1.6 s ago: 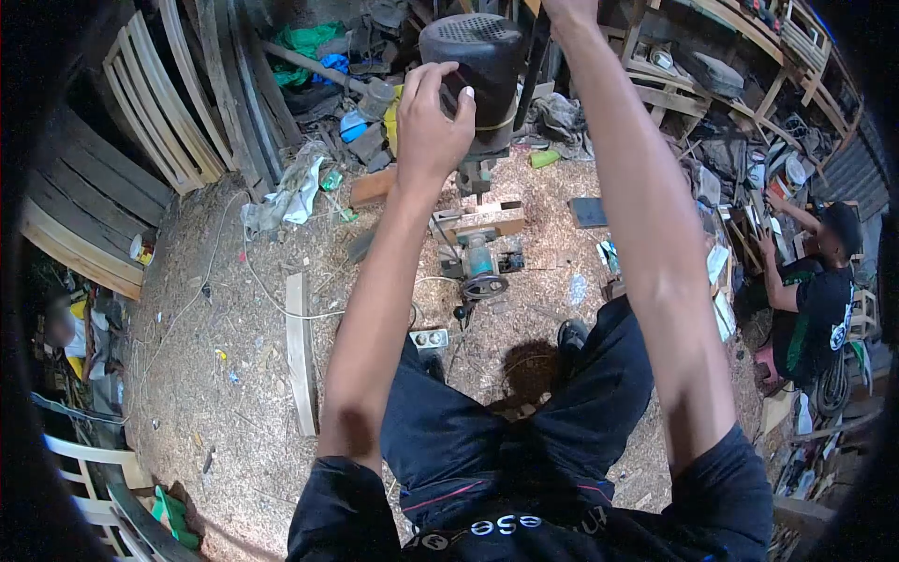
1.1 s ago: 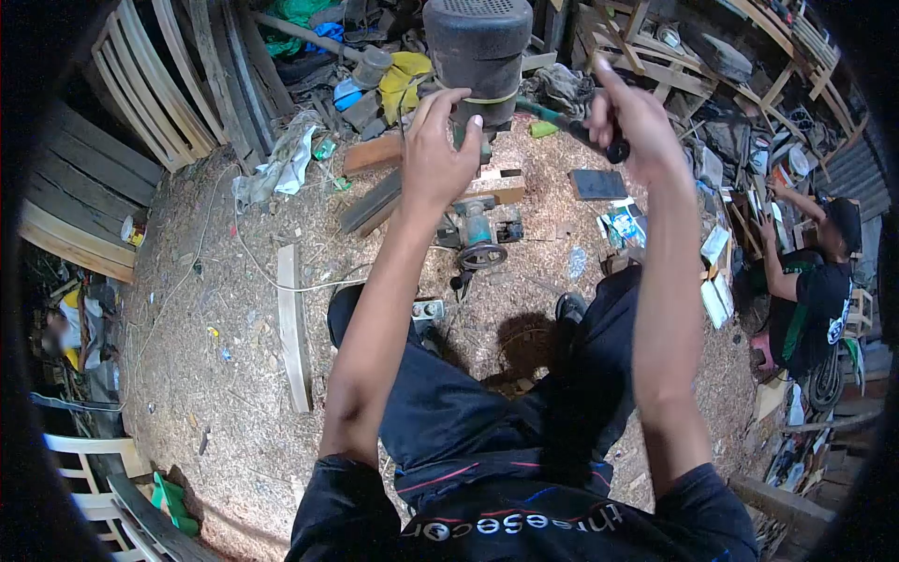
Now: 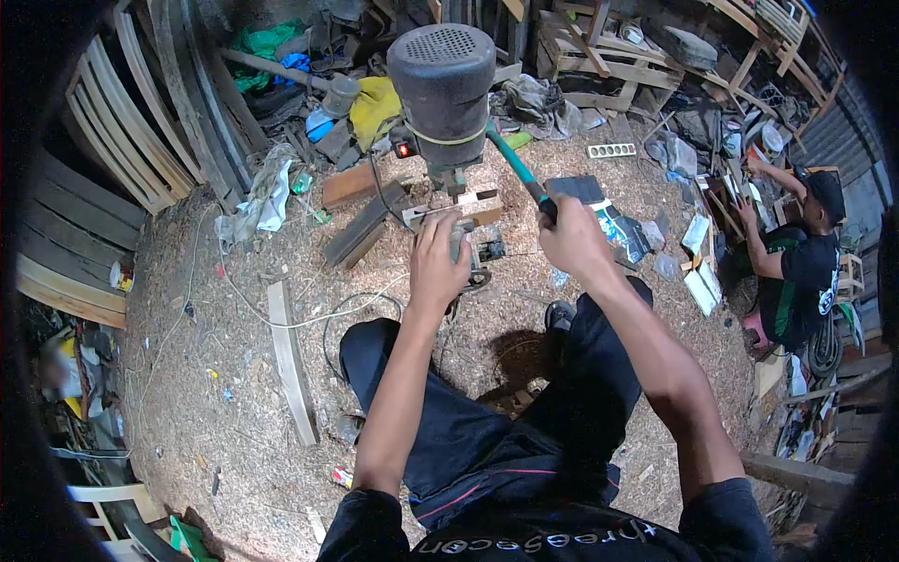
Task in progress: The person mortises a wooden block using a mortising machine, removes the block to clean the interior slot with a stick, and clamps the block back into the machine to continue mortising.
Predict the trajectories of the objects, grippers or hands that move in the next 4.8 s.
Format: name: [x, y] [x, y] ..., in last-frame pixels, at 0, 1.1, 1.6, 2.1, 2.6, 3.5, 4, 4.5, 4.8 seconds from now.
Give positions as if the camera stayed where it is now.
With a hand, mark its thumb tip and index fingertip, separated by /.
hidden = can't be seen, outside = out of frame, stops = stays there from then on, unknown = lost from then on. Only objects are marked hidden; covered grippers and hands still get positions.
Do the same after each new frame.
long teal machine lever with black grip: [520, 171] [517, 201] [515, 206] [513, 198] [520, 142] hidden hidden [494, 105] [494, 103]
left hand: [463, 240]/[458, 213] [481, 249]/[476, 230] [482, 251]/[478, 233] [478, 264]/[473, 246] [465, 277]/[459, 259] unknown
right hand: [551, 222]/[554, 216] [534, 255]/[540, 237] [531, 262]/[538, 241] [530, 261]/[538, 239] [537, 151]/[541, 151] unknown

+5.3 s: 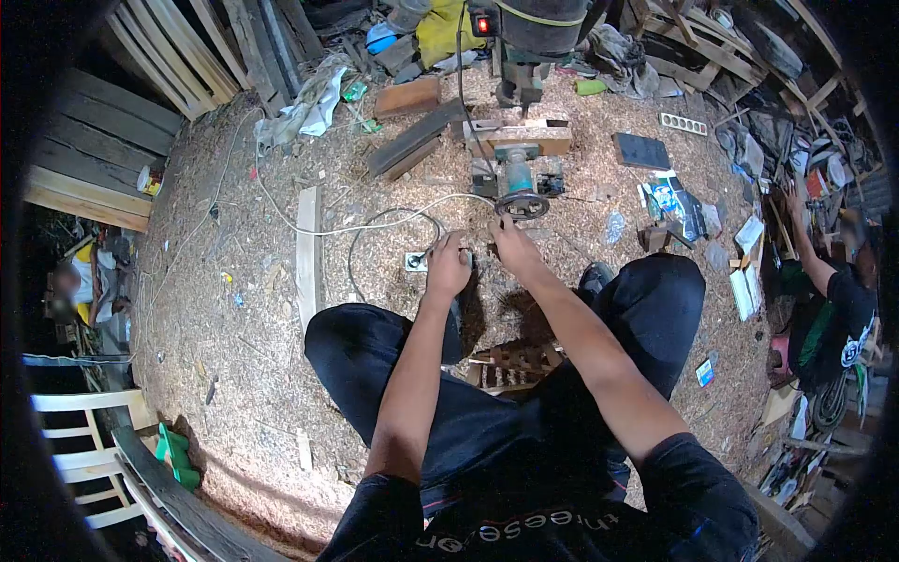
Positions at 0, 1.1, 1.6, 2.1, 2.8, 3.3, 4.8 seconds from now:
long teal machine lever with black grip: [594, 15] outside [628, 69] [606, 94] [592, 133] [592, 136] outside
left hand: [462, 253]/[463, 232] [502, 90]/[492, 61] [514, 126]/[507, 102] [508, 151]/[504, 123] [530, 175]/[526, 154] [524, 184]/[521, 161] [504, 161]/[501, 144]

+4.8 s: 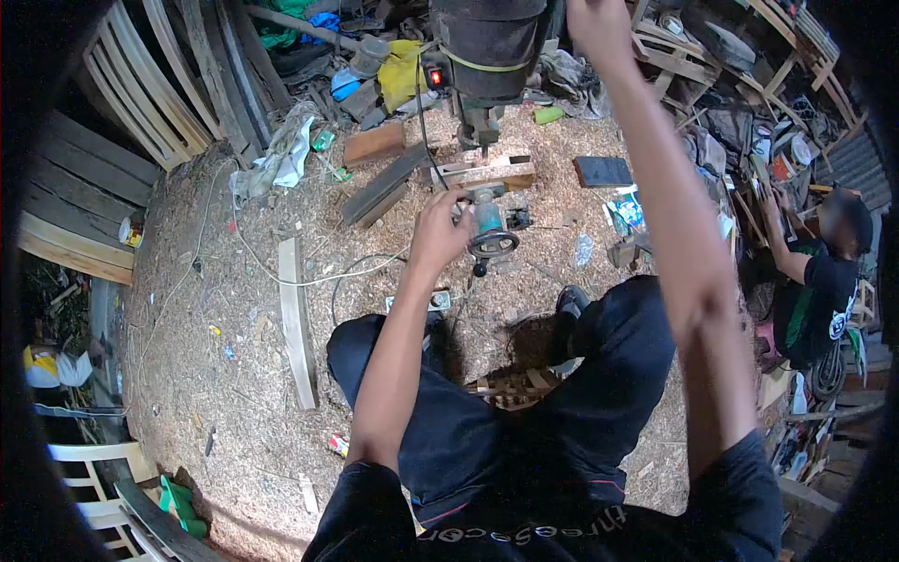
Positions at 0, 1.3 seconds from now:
long teal machine lever with black grip: [555, 25] [536, 46]
short metal lever with black ball knob: [480, 267] [520, 261]
left hand: [466, 210]/[463, 194] [467, 251]/[469, 242]
right hand: outside [517, 267]/[527, 267]

